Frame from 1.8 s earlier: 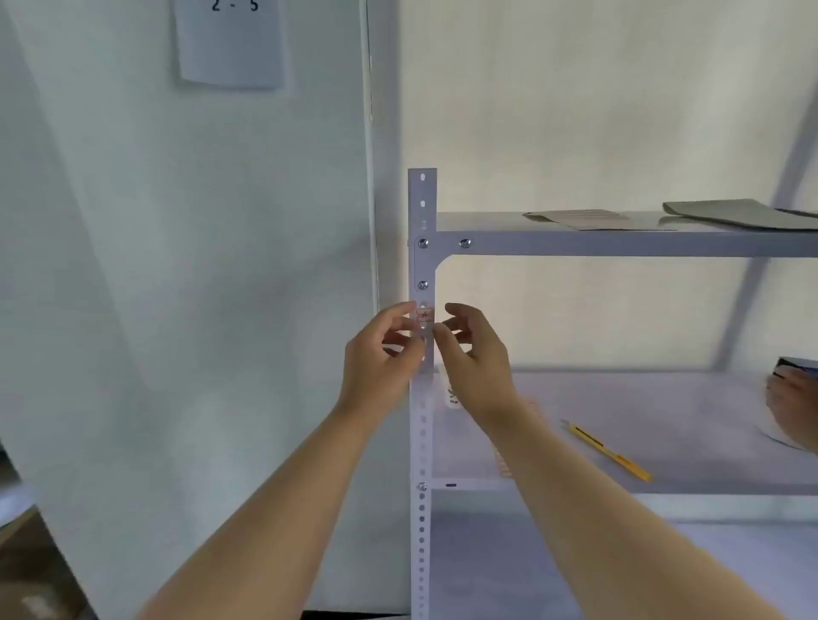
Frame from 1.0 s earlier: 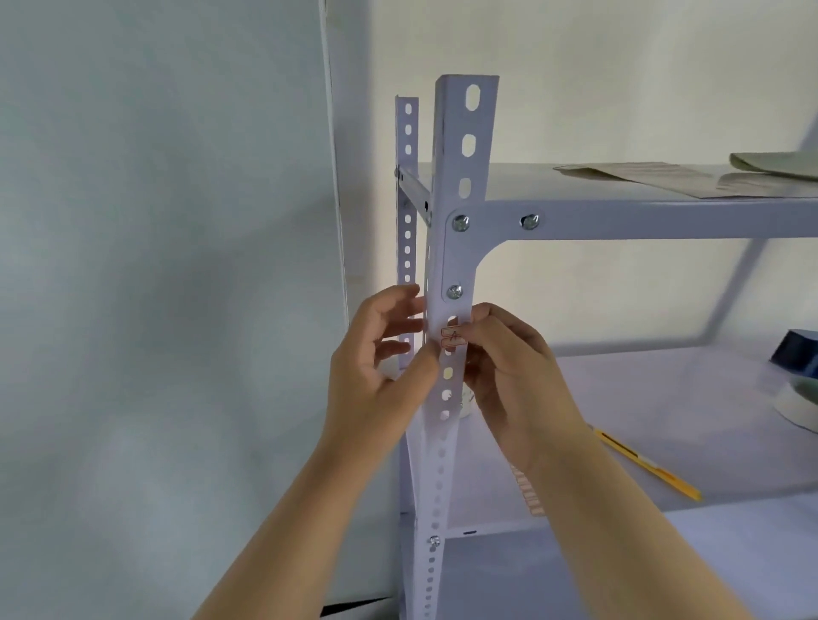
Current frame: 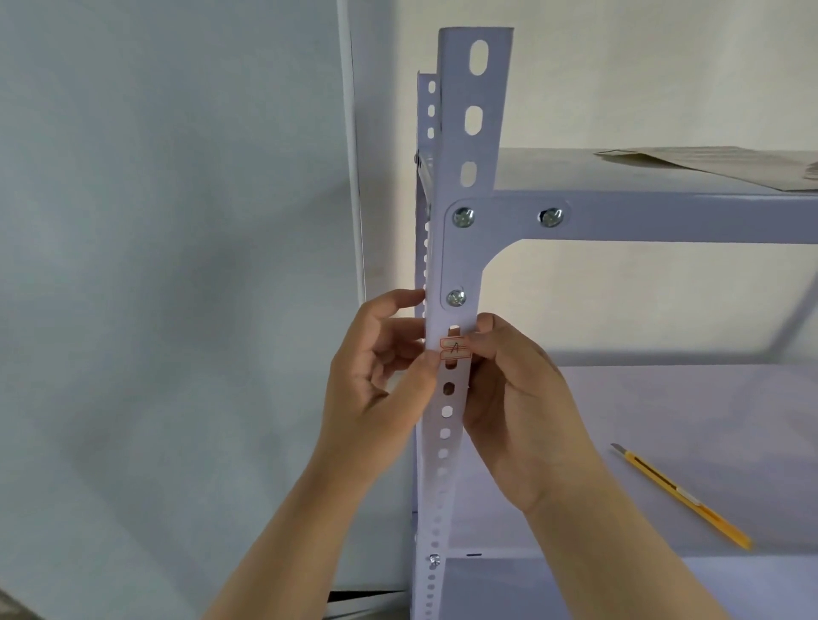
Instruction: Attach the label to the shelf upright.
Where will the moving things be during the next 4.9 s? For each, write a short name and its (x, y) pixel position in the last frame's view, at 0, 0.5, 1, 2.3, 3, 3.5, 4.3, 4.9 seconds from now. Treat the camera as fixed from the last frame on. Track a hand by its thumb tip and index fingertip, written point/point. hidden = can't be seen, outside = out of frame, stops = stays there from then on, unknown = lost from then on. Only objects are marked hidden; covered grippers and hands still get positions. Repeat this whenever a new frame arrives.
right hand: (448, 343)/(449, 345) (446, 353)/(443, 359) (451, 345)/(439, 359) (446, 356)/(432, 354) (449, 358)/(433, 357) (481, 346)/(480, 333) (472, 350)/(473, 354) (480, 345)/(469, 341)

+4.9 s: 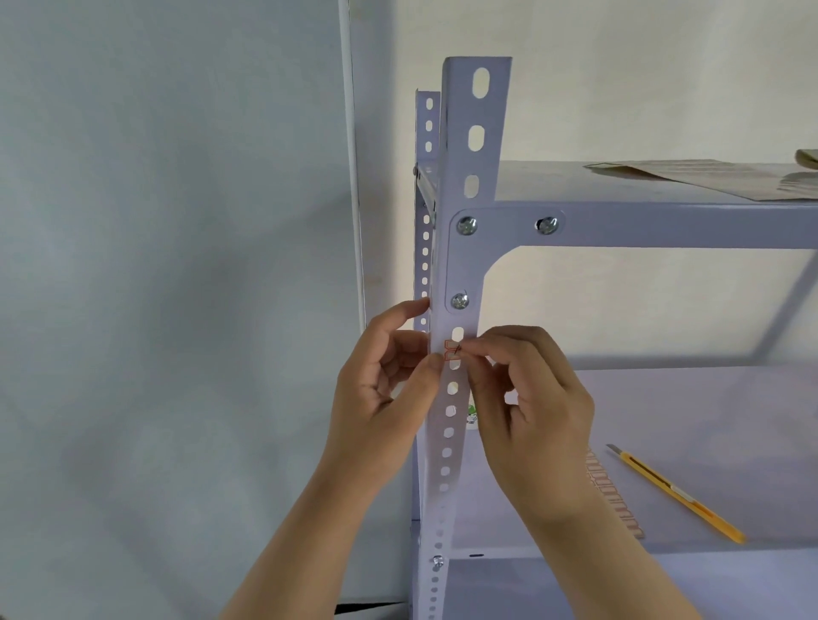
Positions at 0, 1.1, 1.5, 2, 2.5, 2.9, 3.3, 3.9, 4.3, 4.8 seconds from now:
small red-bordered label: (454, 349) (482, 370) (491, 381) (515, 380) (505, 376) (510, 382) (520, 390) (550, 412) (594, 412) (545, 346)
left hand: (435, 356)/(432, 304) (433, 351)/(429, 336) (478, 378)/(461, 357) (493, 392)/(504, 359) (489, 384)/(498, 356) (495, 373)/(502, 374) (509, 386)/(519, 398) (554, 410)/(566, 402) (584, 419)/(594, 406) (566, 423)/(602, 411)
right hand: (482, 345)/(471, 342) (506, 359)/(497, 371) (504, 376)/(507, 383) (518, 392)/(525, 371) (518, 384)/(504, 373) (523, 377)/(513, 378) (525, 393)/(521, 406) (557, 408)/(559, 414) (604, 419)/(586, 423) (558, 342)/(547, 347)

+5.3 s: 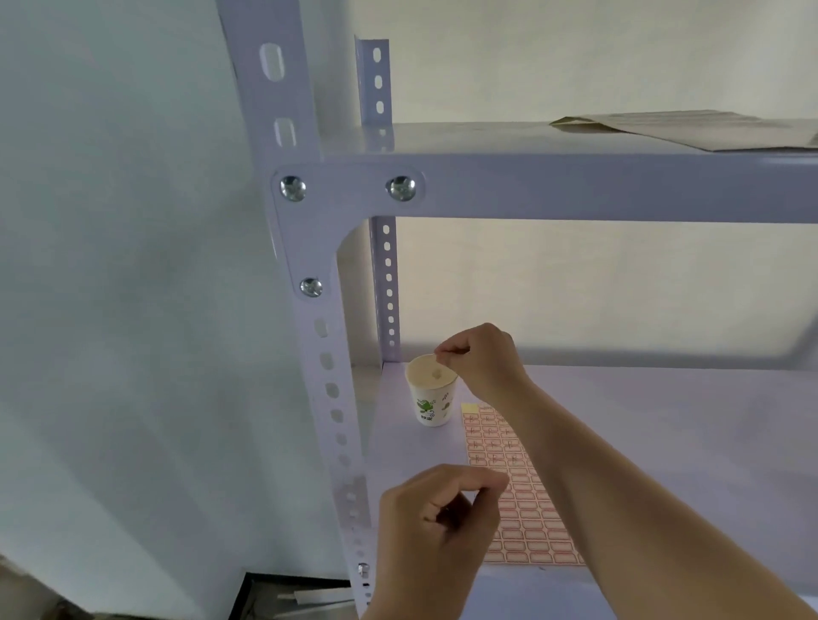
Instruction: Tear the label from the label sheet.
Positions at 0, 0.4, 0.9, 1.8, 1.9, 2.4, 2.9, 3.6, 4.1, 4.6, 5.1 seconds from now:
sheet of red-bordered labels: (514, 486) (514, 486) (525, 493) (517, 487) (519, 474) (532, 495) (533, 507) (537, 489) (534, 485) (536, 478) (534, 471)
left hand: (495, 488)/(511, 477) (499, 475)/(524, 451) (508, 437)/(503, 410) (499, 386)/(515, 393) (500, 376)/(519, 386) (518, 370)/(542, 378) (514, 373)/(536, 379) (515, 377)/(527, 365) (515, 379)/(531, 370) (515, 375)/(537, 368) (509, 381)/(535, 366)
right hand: (447, 355)/(439, 359) (491, 379)/(491, 366) (491, 433)/(505, 394) (520, 397)/(526, 387) (527, 382)/(538, 359) (541, 380)/(537, 383) (541, 376)/(538, 384) (535, 378)/(530, 376) (540, 380)/(532, 384) (542, 375)/(531, 379) (528, 374)/(531, 382)

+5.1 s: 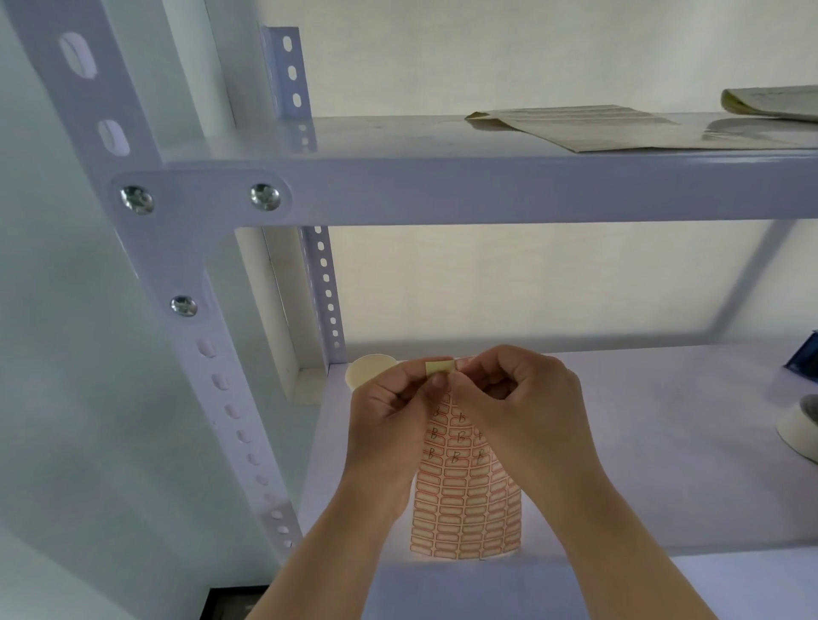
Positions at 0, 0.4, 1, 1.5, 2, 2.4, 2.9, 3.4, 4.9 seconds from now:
small red-bordered label: hidden hidden hidden hidden (463, 380) (471, 392) (485, 403) (484, 393) (326, 474)
sheet of red-bordered labels: (467, 467) (469, 471) (465, 472) (468, 475) (473, 478) (476, 468) (467, 499) (465, 549) (465, 549)
left hand: (438, 380)/(460, 364) (447, 378)/(464, 363) (443, 376)/(458, 361) (441, 370)/(454, 363) (442, 370)/(459, 366) (431, 372)/(445, 364) (435, 392)/(445, 388) (479, 396)/(482, 379) (303, 469)/(311, 455)
right hand: (453, 373)/(456, 380) (460, 376)/(460, 382) (465, 379)/(457, 382) (453, 374)/(457, 388) (465, 381)/(462, 396) (477, 388)/(474, 402) (496, 403)/(491, 414) (490, 397)/(486, 407) (350, 459)/(335, 492)

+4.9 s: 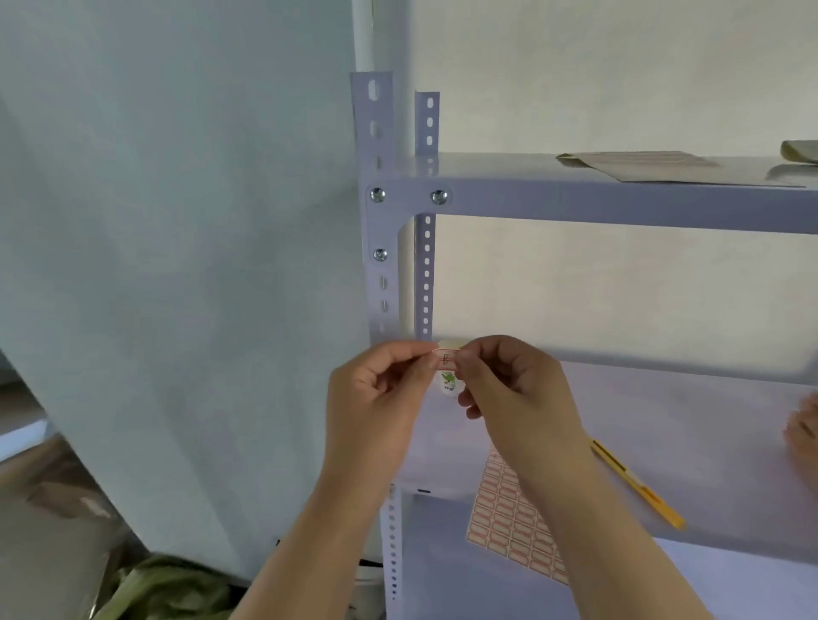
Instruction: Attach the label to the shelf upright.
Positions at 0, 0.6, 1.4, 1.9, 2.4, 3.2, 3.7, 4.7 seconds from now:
small red-bordered label: (446, 359) (372, 305) (377, 295) (378, 296) (377, 295) (383, 294) stops
left hand: (432, 356)/(439, 347) (361, 301)/(365, 296) (367, 293)/(371, 288) (371, 292)/(371, 287) (375, 292)/(368, 291) (375, 288)/(374, 266) (370, 296)/(374, 264) (373, 301)/(371, 266)
right hand: (461, 353)/(451, 369) (385, 296)/(376, 310) (392, 287)/(384, 297) (388, 292)/(388, 299) (387, 287)/(402, 291) (394, 290)/(386, 302) (396, 290)/(381, 299) (394, 295)/(377, 294)

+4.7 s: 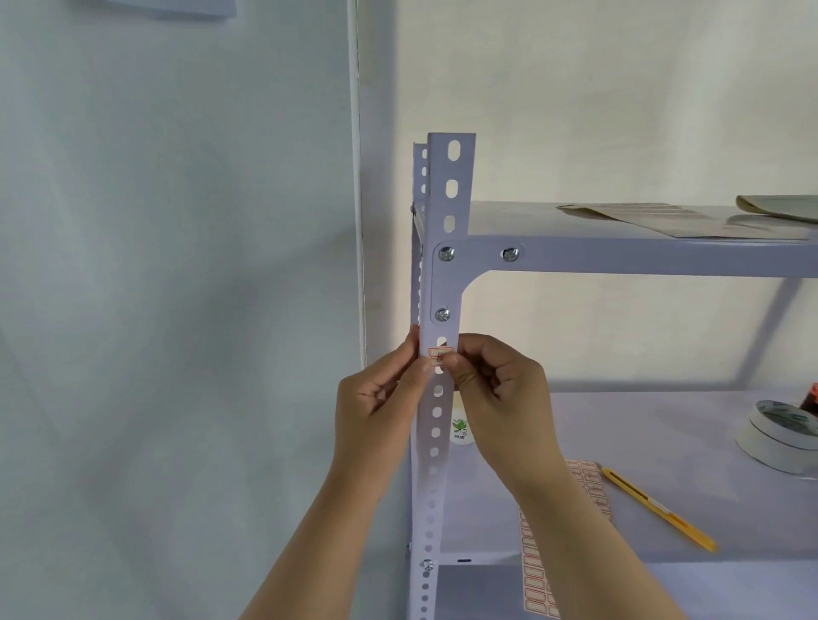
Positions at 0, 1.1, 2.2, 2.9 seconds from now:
left hand: (421, 362)/(415, 324) (423, 354)/(420, 320) (422, 354)/(421, 318) (423, 381)/(412, 325)
right hand: (450, 355)/(436, 356) (461, 348)/(440, 357) (460, 348)/(441, 363) (473, 372)/(443, 353)

